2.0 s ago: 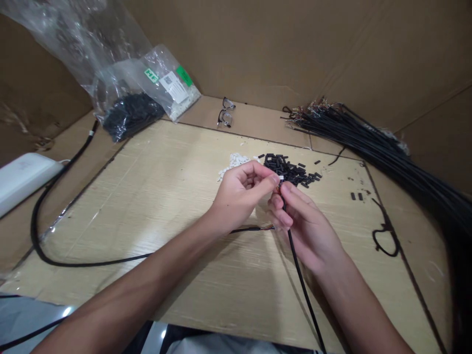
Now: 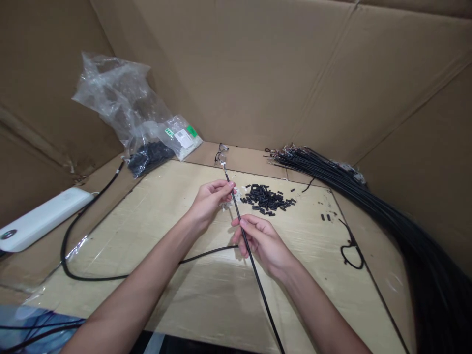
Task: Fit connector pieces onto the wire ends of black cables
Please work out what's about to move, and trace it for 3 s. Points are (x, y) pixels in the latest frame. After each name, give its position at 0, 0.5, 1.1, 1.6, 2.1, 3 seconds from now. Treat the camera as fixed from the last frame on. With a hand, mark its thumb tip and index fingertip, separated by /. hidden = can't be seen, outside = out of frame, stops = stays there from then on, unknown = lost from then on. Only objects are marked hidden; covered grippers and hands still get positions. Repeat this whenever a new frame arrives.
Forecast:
black cable with white connector: (251, 258) (251, 259) (242, 250) (271, 259) (271, 264) (270, 245)
left hand: (241, 183)/(234, 188) (222, 167)/(230, 178) (222, 171)/(218, 173) (278, 252)/(268, 256) (285, 310)/(274, 280) (289, 266)/(276, 256)
right hand: (239, 219)/(232, 225) (238, 220)/(232, 228) (233, 227)/(225, 240) (274, 196)/(265, 197) (277, 193)/(269, 192) (279, 241)/(272, 267)

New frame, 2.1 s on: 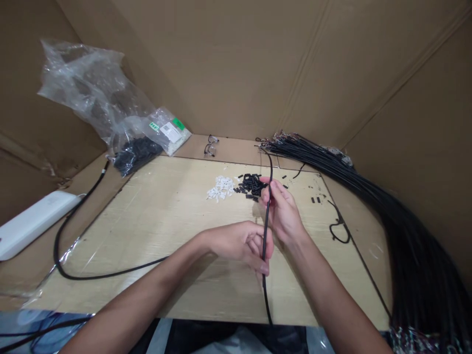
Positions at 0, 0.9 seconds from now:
black cable with white connector: (264, 246) (263, 229)
left hand: (278, 283)/(268, 260) (280, 245)/(269, 238)
right hand: (267, 180)/(260, 179) (271, 223)/(266, 248)

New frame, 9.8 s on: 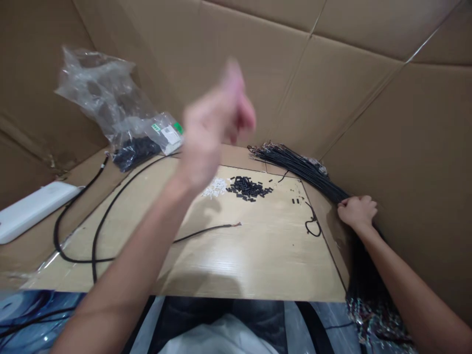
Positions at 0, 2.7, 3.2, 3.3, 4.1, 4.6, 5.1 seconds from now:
black cable: hidden outside (270, 266) (267, 263) (254, 229) (264, 236) (270, 248)
right hand: (341, 204)/(341, 204) outside unknown

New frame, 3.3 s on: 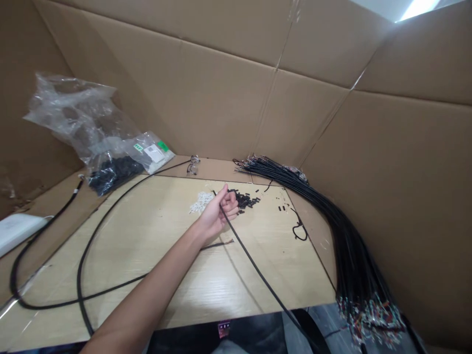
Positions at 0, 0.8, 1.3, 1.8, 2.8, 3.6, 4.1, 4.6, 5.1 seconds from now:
black cable: (260, 273) (245, 241) (254, 247) (262, 258) stops
left hand: (233, 181)/(232, 205) (227, 187)/(225, 201) (231, 199)/(226, 205) (226, 202)/(225, 205) (224, 203)/(223, 206) (227, 206)/(228, 206) (228, 206)/(224, 213) (227, 203)/(226, 210) (227, 202)/(224, 212)

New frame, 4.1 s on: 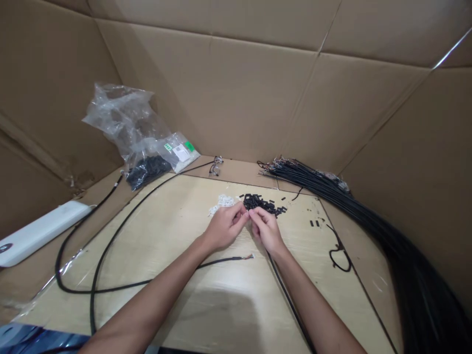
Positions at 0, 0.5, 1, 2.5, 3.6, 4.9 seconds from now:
left hand: (249, 212)/(244, 220) (247, 209)/(246, 217) (248, 208)/(244, 219) (251, 208)/(242, 205) (251, 211)/(247, 206) (253, 211)/(248, 207)

